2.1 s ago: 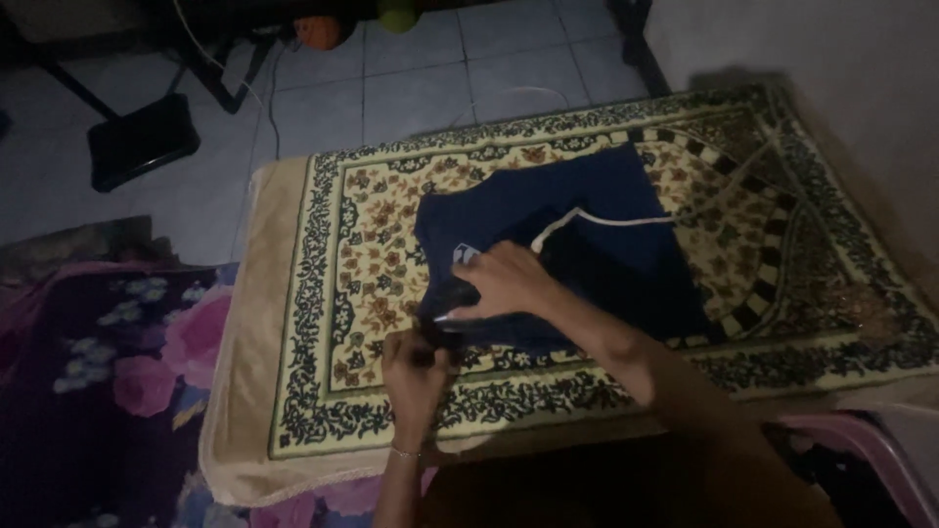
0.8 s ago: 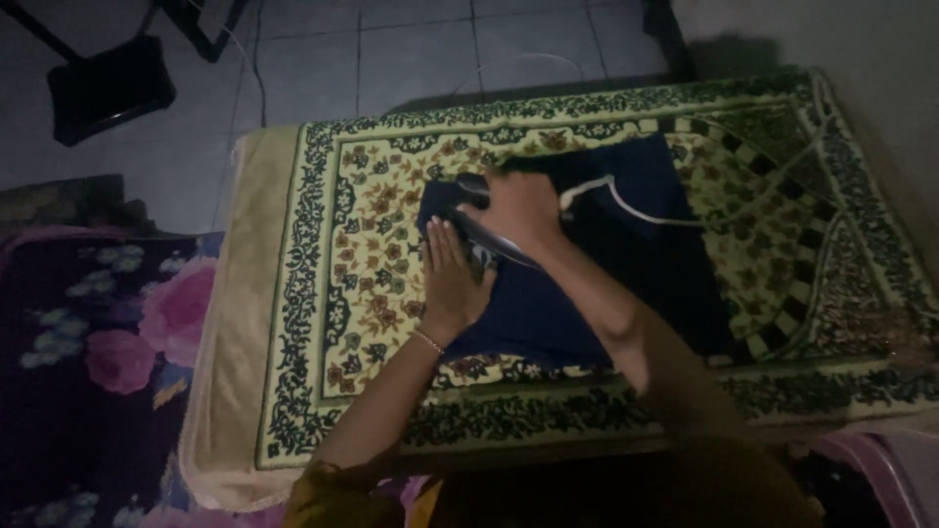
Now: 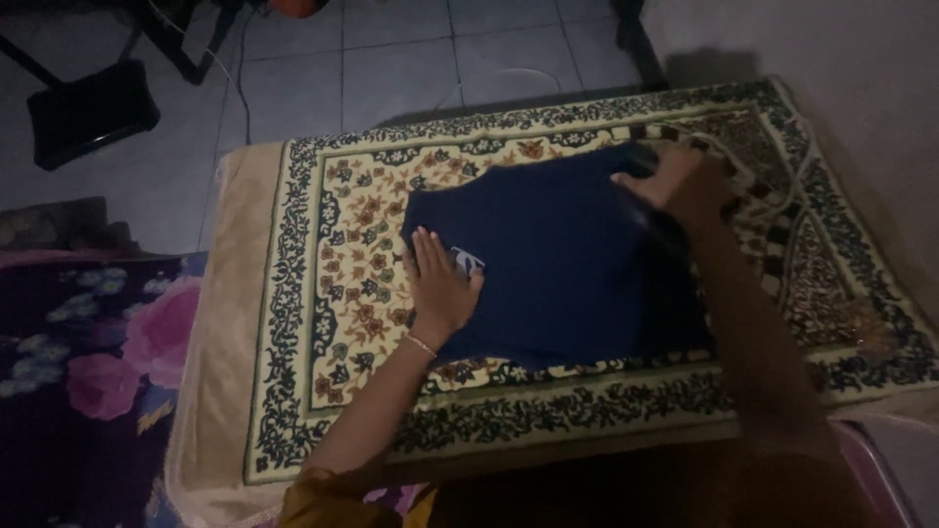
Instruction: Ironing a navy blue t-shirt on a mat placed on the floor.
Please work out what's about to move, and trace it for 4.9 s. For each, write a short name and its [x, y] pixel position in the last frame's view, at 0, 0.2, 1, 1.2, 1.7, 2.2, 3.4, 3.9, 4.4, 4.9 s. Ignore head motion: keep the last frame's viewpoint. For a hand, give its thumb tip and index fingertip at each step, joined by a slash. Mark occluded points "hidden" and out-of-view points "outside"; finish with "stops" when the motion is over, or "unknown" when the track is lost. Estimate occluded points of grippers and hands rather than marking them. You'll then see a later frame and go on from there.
dark clothes iron with white cord: [659, 198] [593, 214] [461, 218] [473, 221] [644, 186] [557, 189] [569, 185] [638, 198] [613, 319] [605, 176]
left hand: [479, 269]/[434, 234] [476, 269]/[431, 236] [480, 273]/[425, 239] [482, 278]/[427, 239] [484, 239]/[471, 199] stops
right hand: [612, 180]/[663, 169] [550, 206]/[593, 188] [426, 219]/[452, 177] [439, 226]/[467, 185] [595, 176]/[652, 177] [515, 181]/[549, 158] [527, 177]/[558, 142] [606, 193]/[665, 183] [589, 329]/[625, 299] [566, 165]/[600, 130]

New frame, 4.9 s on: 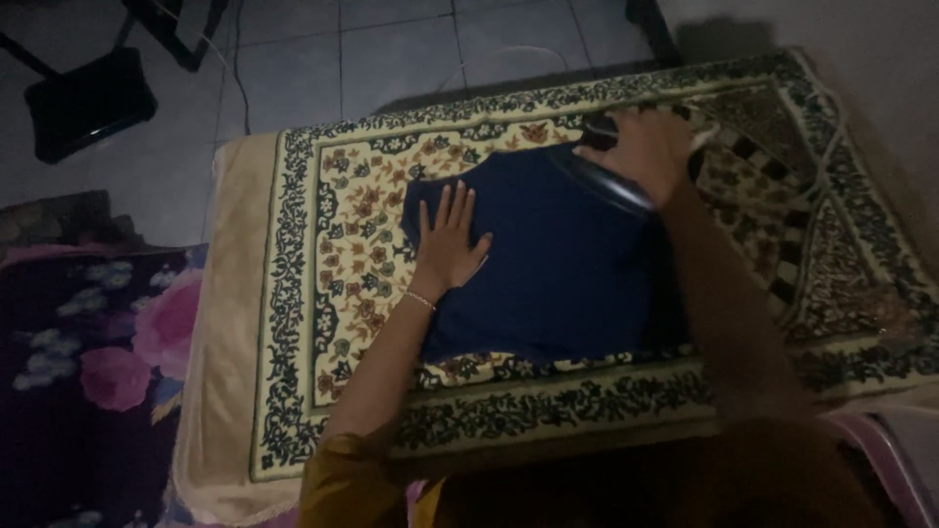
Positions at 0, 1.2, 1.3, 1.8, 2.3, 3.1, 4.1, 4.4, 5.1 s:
dark clothes iron with white cord: [616, 167] [577, 308] [566, 327] [488, 322] [498, 311] [611, 284] [658, 187] [611, 191] [603, 168]
left hand: [491, 235]/[470, 190] [425, 360]/[380, 320] [421, 359]/[365, 322] [424, 357]/[348, 323] [426, 359]/[354, 323] [429, 361]/[407, 320] [447, 222]/[431, 190] [447, 221]/[423, 189] [439, 219]/[417, 187]
right hand: [574, 157]/[611, 117] [554, 326]/[568, 270] [543, 346]/[549, 289] [453, 329]/[473, 274] [460, 316]/[488, 268] [572, 272]/[618, 250] [603, 167]/[655, 156] [580, 185]/[622, 147] [561, 165]/[603, 142]

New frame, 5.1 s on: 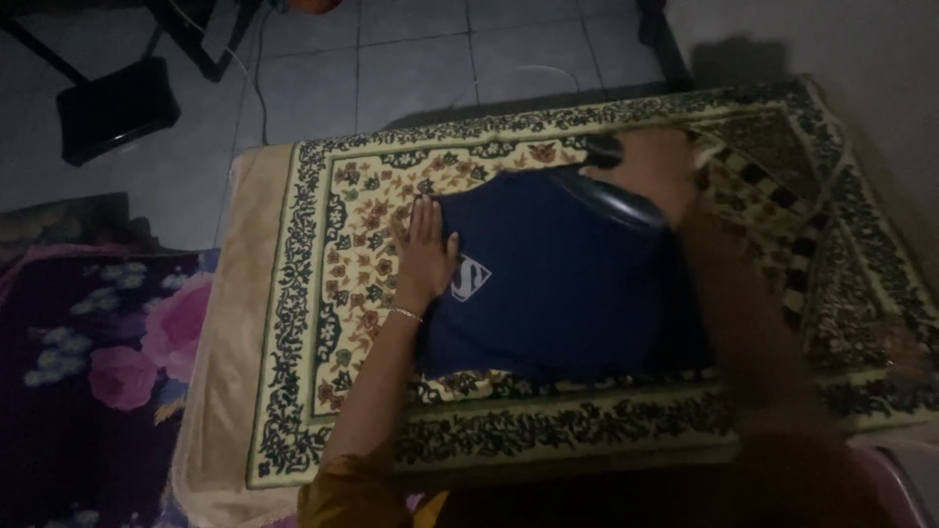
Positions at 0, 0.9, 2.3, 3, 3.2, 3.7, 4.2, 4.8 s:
dark clothes iron with white cord: [622, 186] [658, 339] [626, 336] [621, 304] [614, 225] [611, 253] [616, 310] [586, 197]
left hand: [454, 232]/[433, 200] [477, 252]/[464, 211] [552, 383]/[542, 292] [555, 383]/[531, 278] [556, 383]/[536, 280] [557, 385]/[528, 277] stops
right hand: [579, 182]/[622, 160] [633, 350]/[668, 317] [604, 351]/[627, 305] [594, 315]/[625, 275] [587, 236]/[612, 180] [588, 268]/[618, 222] [604, 320]/[596, 286] [550, 209]/[573, 150]

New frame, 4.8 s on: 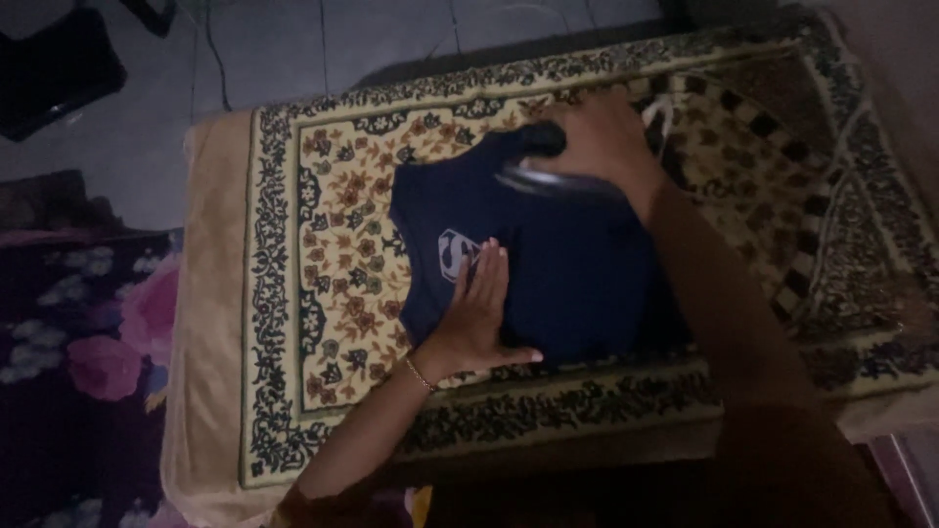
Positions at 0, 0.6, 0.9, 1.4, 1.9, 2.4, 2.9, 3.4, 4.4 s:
dark clothes iron with white cord: [566, 164] [596, 303] [580, 173] [609, 249] [680, 232] [669, 137] [680, 301] [623, 172] [482, 303]
left hand: [539, 358]/[503, 252] [535, 360]/[503, 252] [537, 359]/[509, 253] [555, 314]/[525, 233] [628, 305]/[606, 231] [628, 309]/[604, 233] [602, 363]/[590, 282] [476, 321]/[440, 276] [421, 361]/[345, 337]
right hand: [527, 178]/[551, 113] [588, 310]/[573, 295] [543, 181]/[575, 120] [579, 258]/[609, 207] [640, 221]/[682, 217] [623, 120]/[690, 125] [646, 308]/[692, 269] [584, 164]/[629, 115] [450, 321]/[479, 269]

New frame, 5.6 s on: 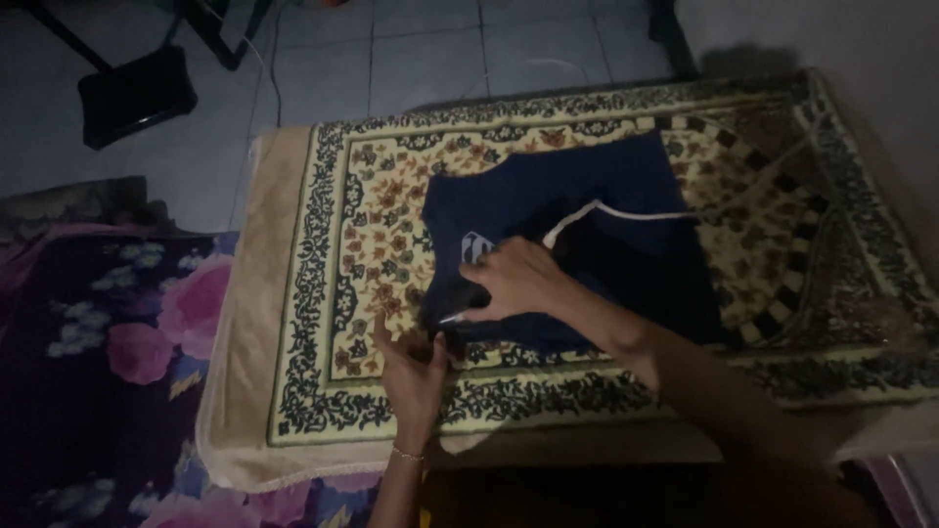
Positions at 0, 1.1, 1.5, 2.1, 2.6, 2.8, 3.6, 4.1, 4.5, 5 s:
dark clothes iron with white cord: [490, 296] [488, 295] [578, 328] [590, 334] [607, 348] [563, 324] [654, 297] [524, 302] [675, 243] [529, 235]
left hand: [439, 338]/[377, 312] [436, 337]/[397, 307] [438, 344]/[434, 324] [489, 324]/[456, 287] [492, 324]/[459, 287] [491, 323]/[455, 285] [451, 278]/[442, 261] [430, 211]/[416, 212] stops
right hand: [467, 322]/[475, 268] [459, 319]/[470, 269] [546, 334]/[580, 294] [576, 343]/[600, 303] [590, 359]/[618, 317] [531, 323]/[570, 299] [620, 293]/[656, 276] [490, 299]/[527, 272] [631, 241]/[686, 236] [487, 232]/[524, 200]

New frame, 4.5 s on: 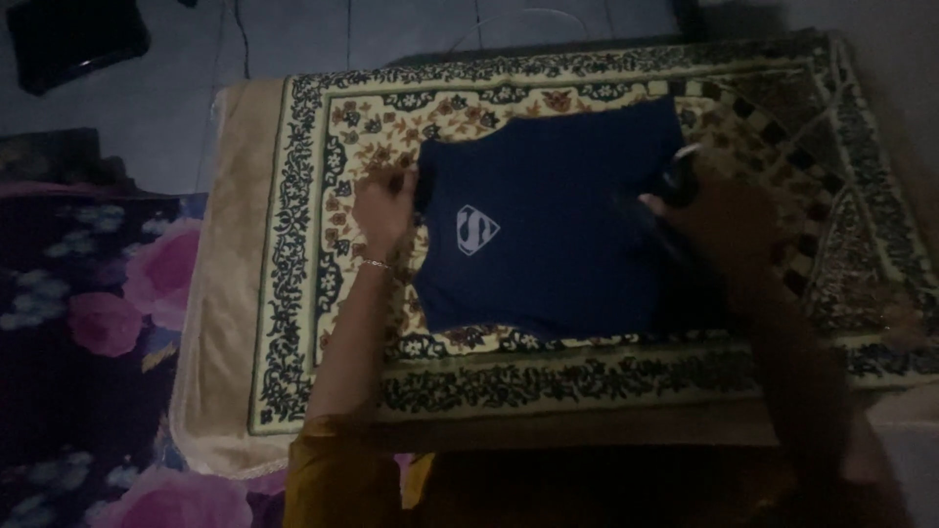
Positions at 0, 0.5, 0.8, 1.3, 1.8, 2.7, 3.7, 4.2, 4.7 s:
dark clothes iron with white cord: [682, 216] [527, 203] [484, 176] [479, 177] [574, 176] [582, 158] [600, 172] [585, 154] [586, 176]
left hand: [414, 166]/[404, 171] [411, 172]/[402, 177] [411, 176]/[402, 178] [411, 175]/[402, 177] [410, 178]/[390, 166] [484, 202]/[461, 151] stops
right hand: [635, 212]/[694, 209] [482, 198]/[523, 164] [441, 170]/[467, 118] [439, 176]/[478, 152] [525, 165]/[566, 146] [534, 140]/[565, 115] [556, 147]/[596, 141] [548, 121]/[595, 115] [543, 153]/[591, 149]

